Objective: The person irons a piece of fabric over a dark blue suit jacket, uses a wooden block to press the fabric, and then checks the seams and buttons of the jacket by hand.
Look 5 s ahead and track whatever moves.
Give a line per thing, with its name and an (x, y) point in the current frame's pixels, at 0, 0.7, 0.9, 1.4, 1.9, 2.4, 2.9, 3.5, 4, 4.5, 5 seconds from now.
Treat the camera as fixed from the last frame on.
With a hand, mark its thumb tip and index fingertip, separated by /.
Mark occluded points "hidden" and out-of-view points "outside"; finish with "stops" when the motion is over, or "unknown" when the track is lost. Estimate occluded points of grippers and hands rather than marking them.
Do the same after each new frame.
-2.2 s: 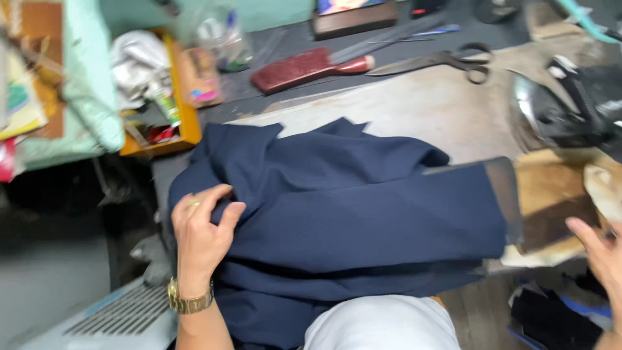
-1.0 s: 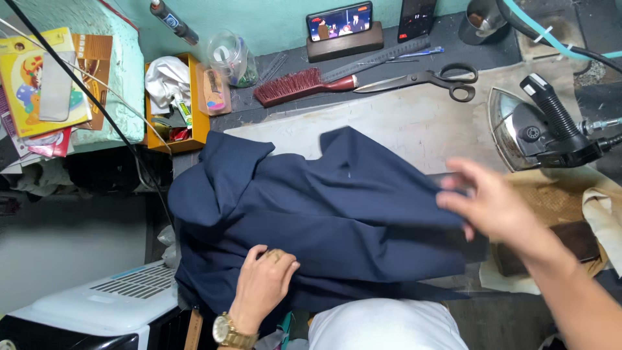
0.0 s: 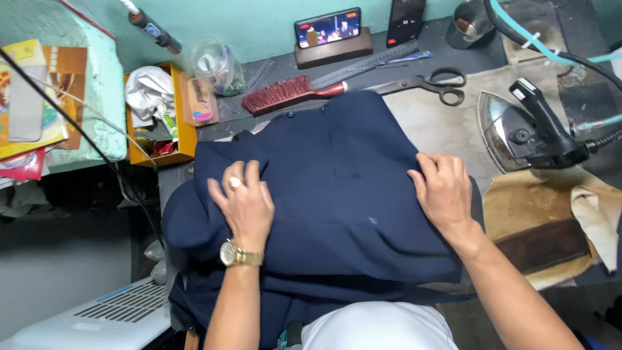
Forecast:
dark blue suit jacket: (306, 204) (310, 203) (313, 199) (311, 206) (307, 206) (308, 207) (311, 211) (291, 225) (293, 217) (290, 216) (286, 211)
left hand: (262, 183)/(255, 163) (305, 223)/(304, 211) (311, 215)/(308, 201) (296, 221)/(294, 203) (343, 247)/(341, 223) (285, 248)/(287, 240) (238, 261)/(240, 273) (355, 261)/(359, 248) (233, 243)/(215, 244) (323, 228)/(318, 204) (346, 232)/(343, 203)
right hand: (409, 172)/(419, 157) (449, 242)/(468, 231) (414, 291)/(414, 287) (394, 215)/(405, 196) (339, 254)/(340, 237) (439, 182)/(449, 169) (437, 246)/(452, 227) (374, 245)/(378, 231) (366, 232)/(369, 218) (362, 246)/(363, 223) (368, 238)/(371, 216)

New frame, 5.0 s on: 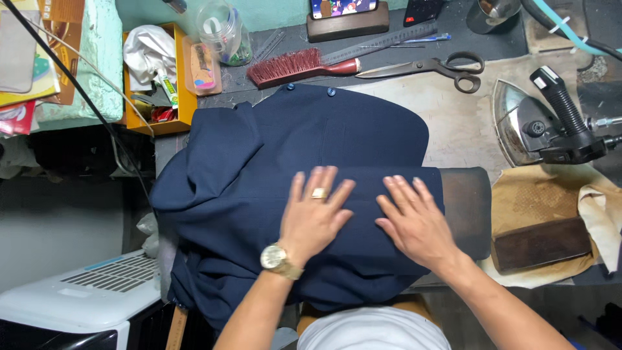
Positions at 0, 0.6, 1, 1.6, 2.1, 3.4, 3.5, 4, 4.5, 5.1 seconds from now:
dark blue suit jacket: (290, 187) (298, 202) (299, 205) (315, 197) (311, 201) (321, 193) (321, 193) (327, 197) stops
left hand: (352, 212)/(350, 182) (385, 228)/(374, 214) (456, 229)/(423, 222) (342, 286)/(344, 284) (313, 301)/(315, 301) (348, 285)/(345, 280) (344, 285)/(341, 281) (448, 240)/(420, 232) (418, 243)/(421, 244) (439, 239)/(431, 229)
right hand: (374, 220)/(377, 198) (432, 211)/(428, 198) (448, 208)/(435, 202) (430, 210)/(421, 200) (437, 217)/(429, 210) (440, 211)/(439, 206) (440, 211)/(437, 206) (446, 209)/(444, 204) (448, 206)/(446, 202) (450, 202)/(441, 198)

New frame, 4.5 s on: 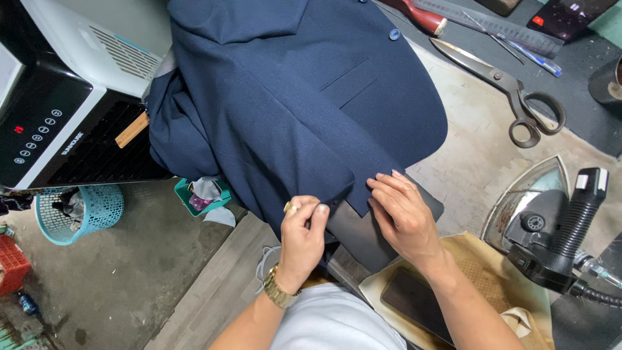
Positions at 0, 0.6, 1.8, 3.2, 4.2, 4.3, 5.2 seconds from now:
dark blue suit jacket: (284, 102) (283, 103) (278, 107) (280, 77) (285, 83) stops
left hand: (322, 207)/(326, 212) (341, 219)/(343, 206) (293, 158)/(297, 140) (266, 88)/(281, 84) (284, 92)/(277, 96) (259, 42)/(258, 52) (286, 87)/(282, 92)
right hand: (370, 200)/(371, 194) (375, 197)/(373, 190) (317, 200)/(328, 181) (269, 130)/(274, 128) (273, 135)/(277, 126) stops

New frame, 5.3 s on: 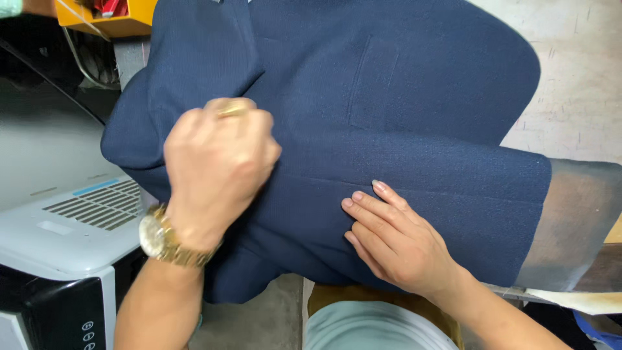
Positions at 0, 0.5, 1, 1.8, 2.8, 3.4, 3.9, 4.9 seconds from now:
dark blue suit jacket: (301, 146) (296, 146) (295, 154) (285, 162) (285, 172) (289, 169) (278, 176) (292, 173)
left hand: (244, 127)/(248, 152) (330, 213)/(333, 194) (330, 205)/(334, 208) (310, 206)/(302, 181) (328, 237)/(326, 219) (335, 229)/(330, 212) (290, 221)/(289, 200) (361, 228)/(358, 212)
right hand: (348, 233)/(349, 222) (367, 182)/(366, 168) (321, 160)/(328, 127) (388, 248)/(375, 230) (369, 168)/(357, 144) (313, 166)/(318, 128) (372, 232)/(358, 221) (406, 240)/(400, 225)

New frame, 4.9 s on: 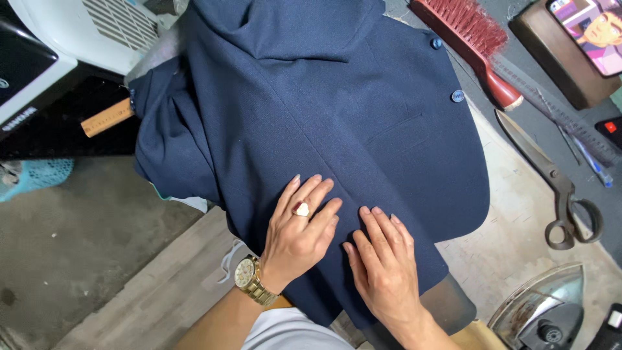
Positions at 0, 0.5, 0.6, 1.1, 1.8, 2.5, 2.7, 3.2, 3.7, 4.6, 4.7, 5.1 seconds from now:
dark blue suit jacket: (316, 141) (328, 136) (328, 128) (339, 126) stops
left hand: (333, 212)/(340, 201) (309, 181)/(318, 173) (305, 165)/(324, 160) (326, 143)/(341, 139) (324, 136)/(340, 135) (328, 139)/(340, 141) (326, 142)/(339, 142) (327, 144)/(341, 143) (326, 142)/(339, 141) (342, 171)/(348, 165) (344, 170)/(348, 164) (335, 181)/(355, 168)
right hand: (348, 244)/(353, 233) (394, 272)/(405, 262) (401, 276)/(412, 269) (325, 216)/(333, 213) (328, 209)/(334, 206) (330, 217)/(337, 215) (348, 223)/(358, 223) (361, 211)/(373, 210) (360, 198)/(365, 190) (358, 185)/(365, 175) (358, 185)/(367, 175) (349, 211)/(363, 205)

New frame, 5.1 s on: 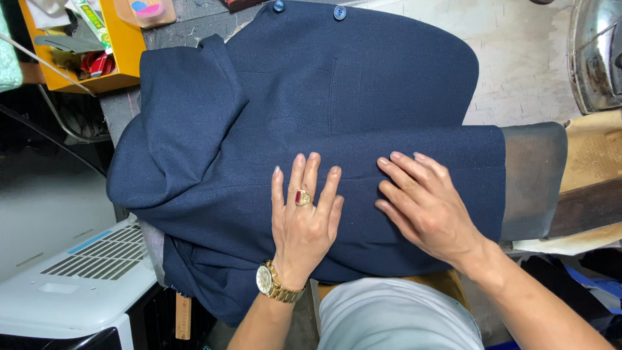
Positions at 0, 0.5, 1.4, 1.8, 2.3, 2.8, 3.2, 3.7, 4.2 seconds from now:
dark blue suit jacket: (292, 157) (283, 170) (290, 185) (293, 184) (300, 192) (300, 183) (298, 182) (298, 185) (301, 195)
left hand: (339, 193)/(339, 170) (374, 242)/(378, 232) (338, 222)/(321, 204) (499, 228)/(483, 221) (471, 250)/(464, 228) (309, 289)/(316, 283) (302, 276)/(315, 277) (311, 270)/(313, 268) (466, 256)/(455, 243)
right hand: (374, 199)/(376, 183) (453, 171)/(452, 165) (411, 225)/(396, 217) (453, 169)/(437, 166) (470, 166)/(443, 164) (449, 195)/(434, 184) (447, 193)/(434, 181) (446, 194)/(434, 183) (450, 195)/(438, 186)

